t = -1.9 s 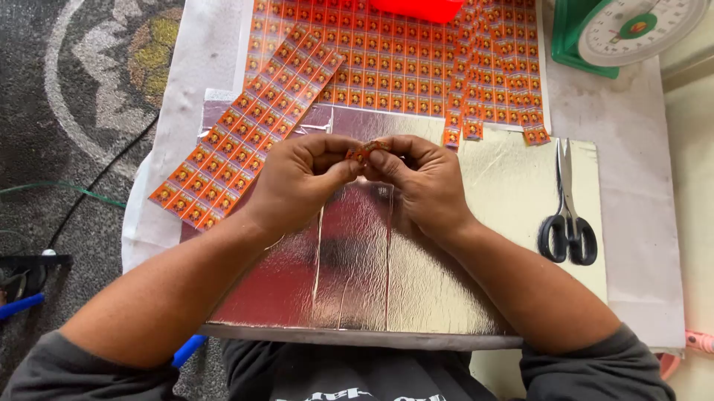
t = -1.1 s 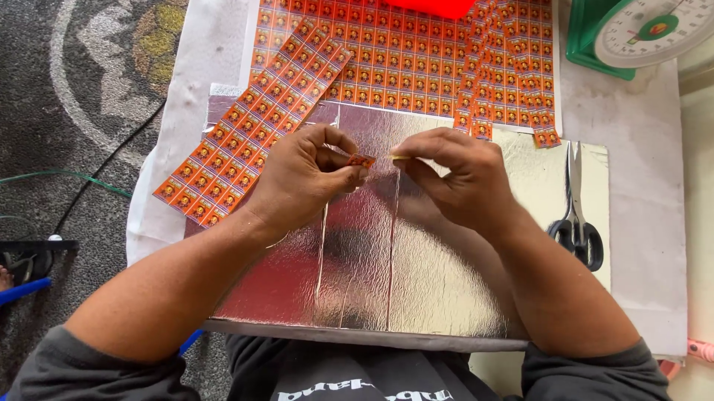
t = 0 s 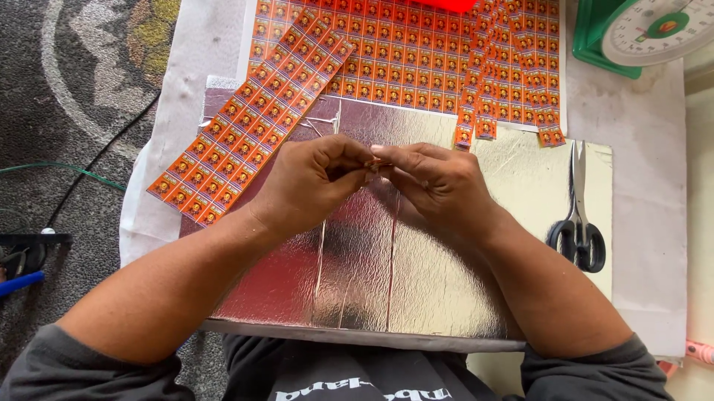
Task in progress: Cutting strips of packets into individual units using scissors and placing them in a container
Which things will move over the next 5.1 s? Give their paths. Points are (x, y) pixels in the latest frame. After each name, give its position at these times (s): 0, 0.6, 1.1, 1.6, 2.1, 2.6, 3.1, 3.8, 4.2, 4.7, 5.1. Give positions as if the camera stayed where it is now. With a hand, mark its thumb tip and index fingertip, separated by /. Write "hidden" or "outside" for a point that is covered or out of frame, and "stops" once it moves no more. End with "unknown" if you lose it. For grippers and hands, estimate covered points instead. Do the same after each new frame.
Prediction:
thin stack of orange packets: (374, 165) (373, 170) (367, 158) (379, 157) (387, 172) (381, 183) (379, 187) (379, 185) (414, 140) outside outside
left hand: (369, 175)/(375, 163) (356, 167)/(365, 160) (357, 174)/(366, 151) (357, 199)/(358, 106) (380, 195)/(390, 137) (383, 207)/(397, 172) (378, 202)/(389, 182) (378, 206)/(392, 197) (364, 155)/(389, 143) (365, 154)/(394, 147) (370, 159)/(394, 148)
right hand: (381, 169)/(369, 152) (381, 175)/(373, 159) (377, 168)/(368, 156) (384, 164)/(378, 142) (398, 171)/(398, 131) (393, 189)/(387, 138) (384, 202)/(382, 166) (381, 202)/(378, 168) (408, 160)/(414, 123) outside outside

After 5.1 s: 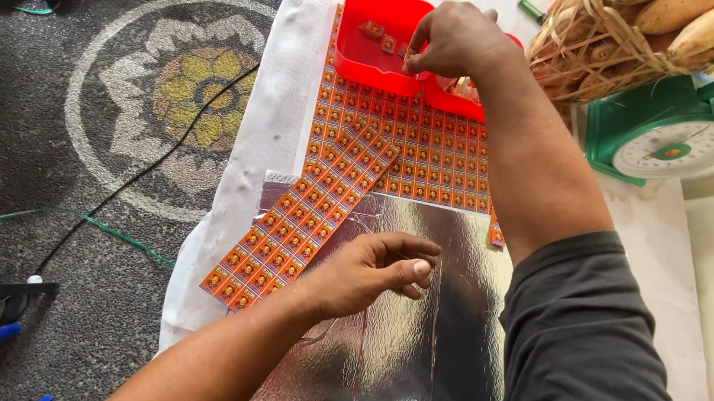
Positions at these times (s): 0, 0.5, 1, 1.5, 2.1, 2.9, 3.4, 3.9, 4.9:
red plastic container of cut packets: (383, 46) (383, 46) (383, 46) (383, 46) (379, 53) (507, 279) (478, 316) (485, 319) (486, 321)
left hand: (424, 270)/(440, 254) (425, 272)/(441, 257) (425, 274)/(440, 259) (424, 274)/(439, 259) (421, 264)/(439, 259) (422, 192)/(435, 175) (554, 104)/(546, 122) (498, 120)/(493, 127) (449, 172)/(445, 170)
right hand: (402, 71)/(416, 55) (406, 57)/(428, 52) (404, 73)/(427, 58) (401, 71)/(423, 48) (397, 90)/(395, 82) (526, 360)/(533, 346) (516, 387)/(529, 387) (530, 380)/(540, 388) (530, 382)/(534, 383)

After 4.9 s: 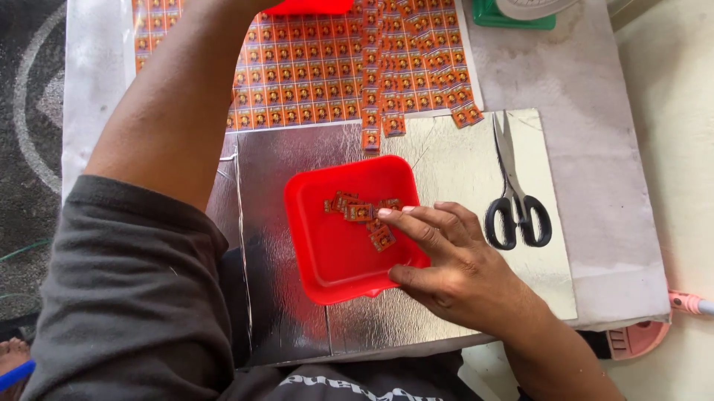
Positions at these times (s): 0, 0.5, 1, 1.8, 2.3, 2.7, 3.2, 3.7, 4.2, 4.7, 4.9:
thick stack of orange packets: hidden hidden hidden hidden hidden hidden (336, 204) (339, 197) (327, 175) stops
right hand: (390, 276)/(396, 276) (379, 308)/(382, 272) (388, 248)/(384, 228) (344, 211)/(353, 204) (354, 217)/(345, 203) (346, 213)/(343, 204) (347, 206)/(343, 200) (348, 201)/(346, 187) (339, 187)/(332, 170) (325, 179)/(323, 164) (327, 176)/(320, 160)

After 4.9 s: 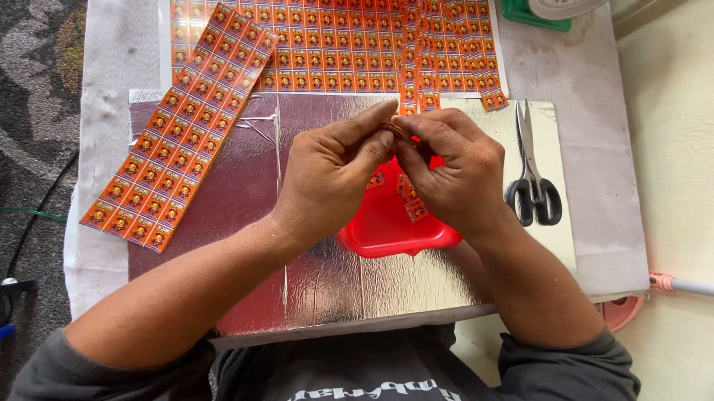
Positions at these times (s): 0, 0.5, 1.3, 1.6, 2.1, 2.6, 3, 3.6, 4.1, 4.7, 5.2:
thick stack of orange packets: (398, 130) (389, 128) (388, 138) (388, 135) (400, 160) (401, 174) (399, 148) (355, 104) (360, 108) (360, 109) (376, 125)
small cut orange packets: (376, 179) (376, 179) (376, 179) (376, 179) (376, 179) (376, 179) (376, 179) (376, 179) (374, 189) (376, 193) (416, 142)
left hand: (389, 139)/(396, 103) (393, 137)/(394, 104) (402, 150)/(404, 113) (403, 145)/(400, 107) (408, 157)/(412, 110) (407, 176)/(412, 114) (408, 163)/(407, 103) (370, 118)/(367, 88) (372, 119)/(371, 93) (373, 119)/(374, 94) (392, 141)/(391, 108)
right hand: (398, 137)/(397, 119) (394, 143)/(399, 124) (400, 158)/(414, 130) (404, 153)/(415, 138) (393, 189)/(416, 146) (392, 195)/(408, 139) (395, 188)/(421, 122) (382, 193)/(383, 171) (384, 196)/(387, 179) (390, 197)/(378, 176) (423, 141)/(426, 131)

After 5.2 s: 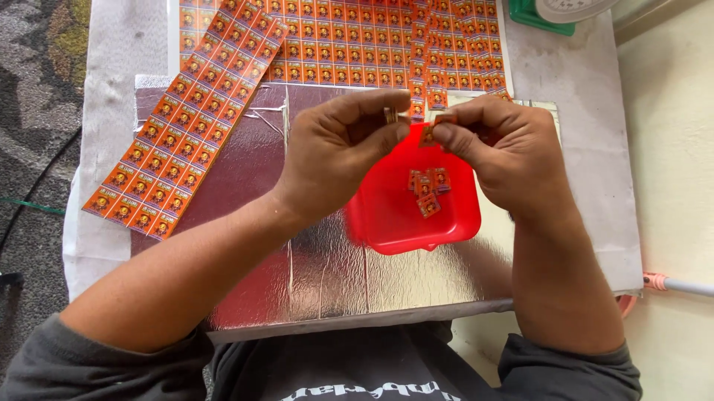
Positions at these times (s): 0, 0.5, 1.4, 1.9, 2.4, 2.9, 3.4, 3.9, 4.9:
thick stack of orange packets: (390, 116) (396, 127) (395, 120) (404, 134) (409, 164) (409, 165) (410, 135) (413, 136) (427, 160)
small cut orange packets: (430, 134) (413, 125) (421, 118) hidden hidden hidden hidden hidden hidden
left hand: (406, 132)/(406, 98) (409, 139)/(410, 110) (401, 133)/(403, 102) (409, 146)/(412, 105) (414, 152)/(416, 109) (415, 152)/(418, 115) (413, 144)/(413, 117) (410, 150)/(398, 92) (418, 152)/(423, 125)
right hand: (435, 134)/(437, 124) (420, 131)/(415, 112) (426, 128)/(433, 110) (409, 159)/(420, 129) (398, 192)/(426, 118) (401, 179)/(422, 114) (411, 152)/(423, 122) (420, 154)/(438, 115) (416, 167)/(432, 133)

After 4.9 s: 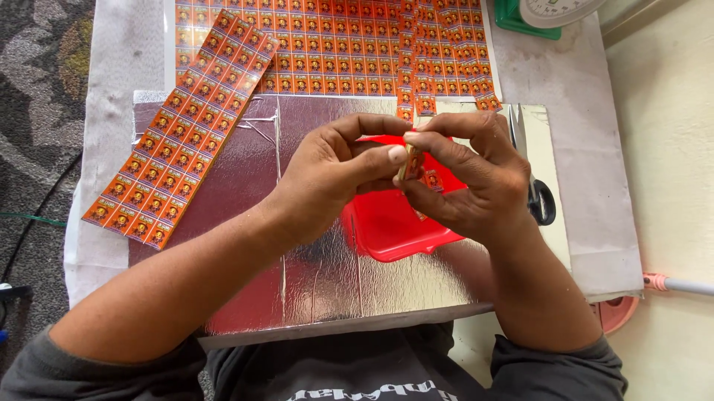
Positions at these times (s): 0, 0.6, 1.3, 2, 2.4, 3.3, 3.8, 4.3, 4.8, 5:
thick stack of orange packets: (411, 163) (409, 162) (371, 181) (362, 180) stops
small cut orange packets: hidden hidden hidden hidden hidden hidden (433, 186) (433, 186) (440, 183) (447, 175)
left hand: (400, 155)/(406, 128) (406, 169)/(408, 129) (353, 146)/(370, 144) (352, 139)/(368, 148) (353, 139)/(363, 153) (356, 136)/(365, 147) (357, 134)/(371, 138) (359, 135)/(371, 137) (358, 134)/(370, 137) (366, 130)/(369, 127)
right hand: (400, 169)/(413, 136) (405, 165)/(412, 144) (375, 189)/(374, 166) (371, 193)/(358, 158) (368, 195)/(360, 162) (364, 192)/(363, 160) (442, 195)/(433, 168) (436, 200)/(434, 179) (439, 194)/(450, 187) (447, 188)/(458, 180)

